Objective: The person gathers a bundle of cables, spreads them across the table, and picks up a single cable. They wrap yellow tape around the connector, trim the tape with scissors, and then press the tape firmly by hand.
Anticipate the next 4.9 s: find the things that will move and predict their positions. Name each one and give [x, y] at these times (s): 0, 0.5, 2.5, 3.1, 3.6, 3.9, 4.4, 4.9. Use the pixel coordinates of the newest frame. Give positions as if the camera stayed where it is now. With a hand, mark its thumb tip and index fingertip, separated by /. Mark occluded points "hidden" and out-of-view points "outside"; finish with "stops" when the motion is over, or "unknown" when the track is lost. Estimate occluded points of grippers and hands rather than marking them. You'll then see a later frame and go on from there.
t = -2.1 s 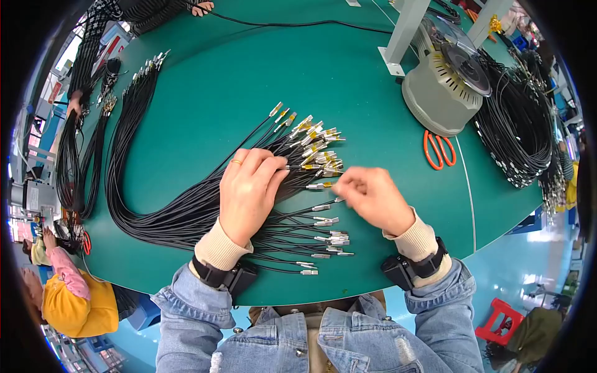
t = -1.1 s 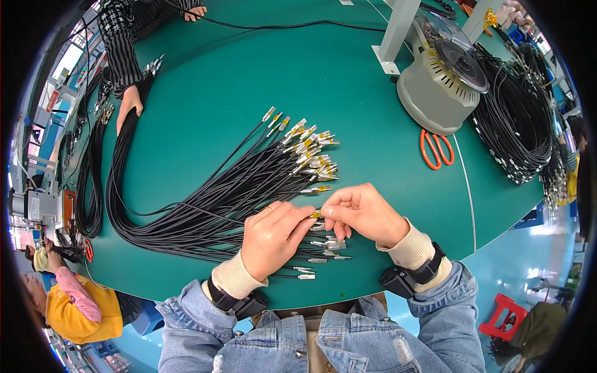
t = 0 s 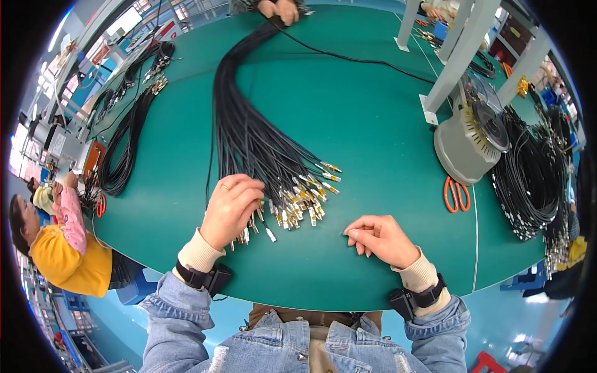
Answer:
bundle of black cables with silver connectors: [522, 207] [522, 207] [522, 207] [518, 217] [527, 203] [529, 221] [530, 223] [540, 243]
left hand: [260, 201]/[259, 195] [266, 214]/[260, 192] unknown
right hand: [352, 233]/[347, 236] [356, 229]/[350, 232] [543, 221]/[543, 219] [539, 205]/[542, 206] [554, 192]/[553, 193] [549, 218]/[546, 219] [557, 194]/[543, 183] [574, 215]/[572, 211]

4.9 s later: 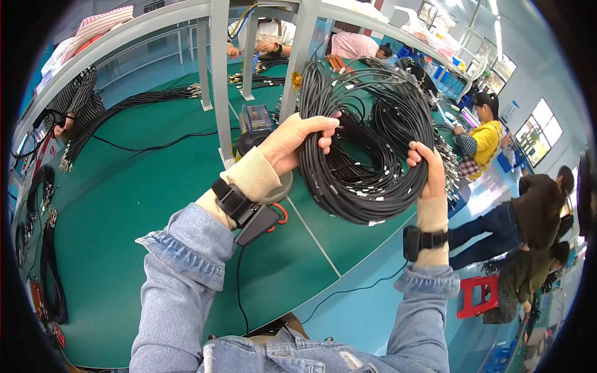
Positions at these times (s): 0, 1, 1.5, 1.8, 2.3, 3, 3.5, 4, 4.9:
bundle of black cables with silver connectors: [366, 205] [109, 318] [97, 293] [89, 290] [98, 302] [88, 295] [91, 299] stops
left hand: [337, 123]/[343, 122] [94, 255]/[92, 253] [97, 257]/[90, 230] [133, 314]/[119, 286] [141, 327]/[130, 312] [135, 301]/[124, 290] [137, 301]/[127, 292] [152, 316]/[140, 300] [136, 312]/[142, 298]
right hand: [419, 145]/[414, 144] [150, 324]/[142, 315] [148, 323]/[151, 322] [165, 293]/[161, 286] [155, 209]/[157, 196] [211, 285]/[198, 275] [207, 262]/[198, 259] [217, 254]/[211, 251] [192, 290]/[186, 287]

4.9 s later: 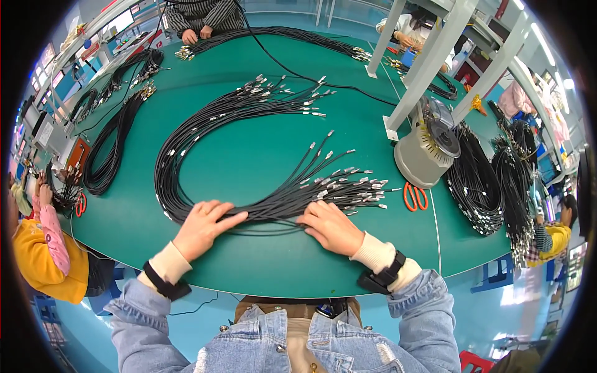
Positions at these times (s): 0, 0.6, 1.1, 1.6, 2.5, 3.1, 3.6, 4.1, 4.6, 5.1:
bundle of black cables with silver connectors: [169, 186] [171, 166] stops
black cable with silver connector: [252, 233] [201, 210] [188, 240] [180, 240] [178, 234] [186, 238] stops
piece of yellow tape: hidden hidden hidden hidden [430, 150] [319, 233] stops
left hand: [219, 225]/[240, 213] [272, 242]/[284, 214] [300, 245]/[302, 240] [310, 238]/[309, 234] stops
right hand: [308, 231]/[304, 224] [346, 228]/[344, 222] [342, 242]/[335, 241] [369, 207]/[363, 205] [437, 149]/[434, 153] [320, 238]/[321, 241] stops

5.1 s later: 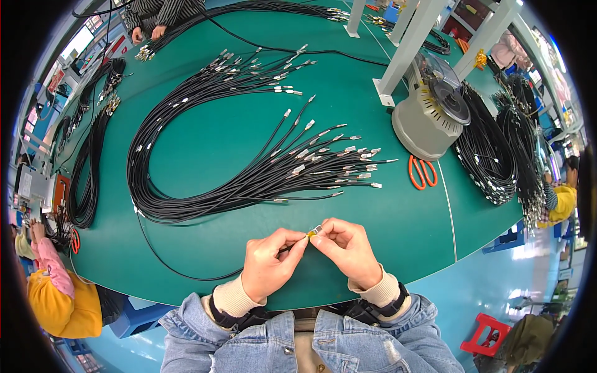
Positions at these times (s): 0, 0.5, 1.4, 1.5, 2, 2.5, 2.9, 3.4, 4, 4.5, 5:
black cable with silver connector: [165, 266] [165, 265] [164, 266] [164, 266] [165, 265] [166, 265] [166, 264] [167, 261] [171, 266] [175, 264] [225, 264]
piece of yellow tape: [312, 233] [312, 233] [308, 230] [310, 233] [305, 229] [309, 233] [310, 233] [313, 241] [326, 252] [340, 241] [344, 239]
left hand: [301, 241]/[299, 239] [302, 242]/[300, 240] [297, 236]/[301, 227] [298, 236]/[300, 227] [297, 236]/[295, 235] [298, 236]/[297, 237] [298, 237]/[299, 240] [299, 241]/[304, 251] [315, 252]/[316, 254] [309, 238]/[310, 227] [231, 199]/[224, 189]
right hand: [313, 240]/[315, 242] [313, 238]/[316, 242] [317, 241]/[309, 239] [313, 240]/[306, 237] [311, 241]/[307, 240] [311, 240]/[308, 239] [310, 239]/[309, 241] [312, 240]/[312, 237] [331, 247]/[324, 241] [348, 240]/[343, 233] [319, 211]/[318, 201]

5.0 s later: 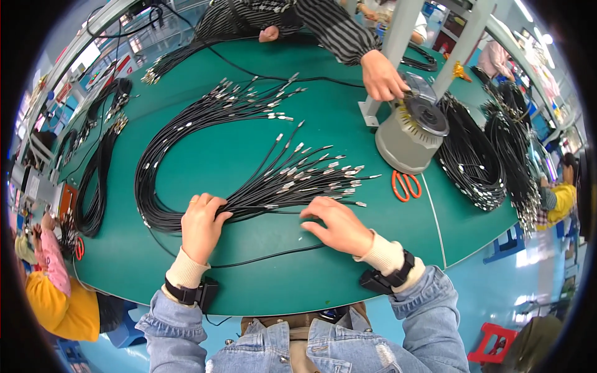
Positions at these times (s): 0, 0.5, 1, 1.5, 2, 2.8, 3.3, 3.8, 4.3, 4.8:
black cable with silver connector: [271, 213] [251, 216] [226, 242] [233, 247] [202, 263] [196, 260] stops
piece of yellow tape: hidden hidden hidden hidden hidden [412, 120] [316, 235] [313, 227] [314, 229] [311, 233]
left hand: [229, 212]/[223, 203] [226, 214]/[220, 207] [217, 249]/[215, 244] [221, 255]/[218, 251] [301, 234]/[300, 225] [298, 229]/[296, 225] [299, 232]/[297, 227] [300, 237]/[297, 232] [300, 239]/[298, 234] [299, 236]/[307, 226]
right hand: [308, 223]/[307, 214] [305, 222]/[304, 218] [334, 202]/[326, 194] [334, 214]/[329, 216] [330, 223]/[325, 221] [420, 125]/[416, 128] [315, 237]/[315, 240] [313, 233]/[313, 236] [314, 235]/[314, 236] [313, 241]/[309, 236]

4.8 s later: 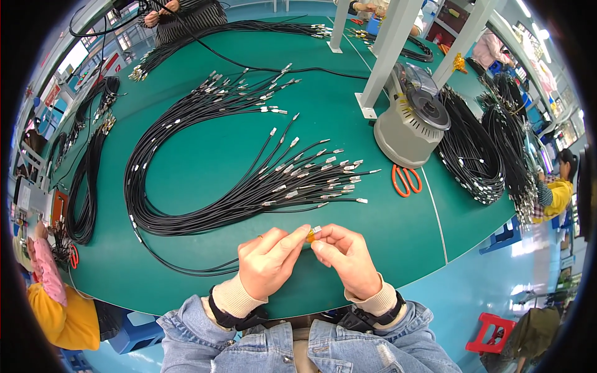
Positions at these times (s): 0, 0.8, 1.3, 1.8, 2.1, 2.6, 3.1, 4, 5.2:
black cable with silver connector: [191, 270] [187, 272] [186, 273] [186, 273] [186, 272] [187, 264] [186, 269] [265, 276] [265, 276]
piece of yellow tape: [311, 236] [309, 234] [302, 229] [306, 233] [308, 235] [306, 236] [312, 242] [327, 282] [327, 282]
piece of yellow tape: hidden hidden hidden hidden hidden hidden hidden [411, 122] [369, 159]
left hand: [298, 239]/[307, 229] [298, 238]/[300, 232] [293, 235]/[292, 234] [297, 238]/[295, 237] [297, 239]/[296, 241] [295, 236]/[304, 254] [310, 247]/[312, 251] [265, 215]/[263, 213] [268, 219]/[265, 214]
right hand: [314, 244]/[308, 239] [311, 241]/[309, 240] [314, 242]/[313, 241] [309, 240]/[308, 237] [310, 241]/[309, 238] [316, 237]/[313, 235] [319, 241]/[314, 237] [417, 132]/[408, 130] [373, 159]/[368, 152]

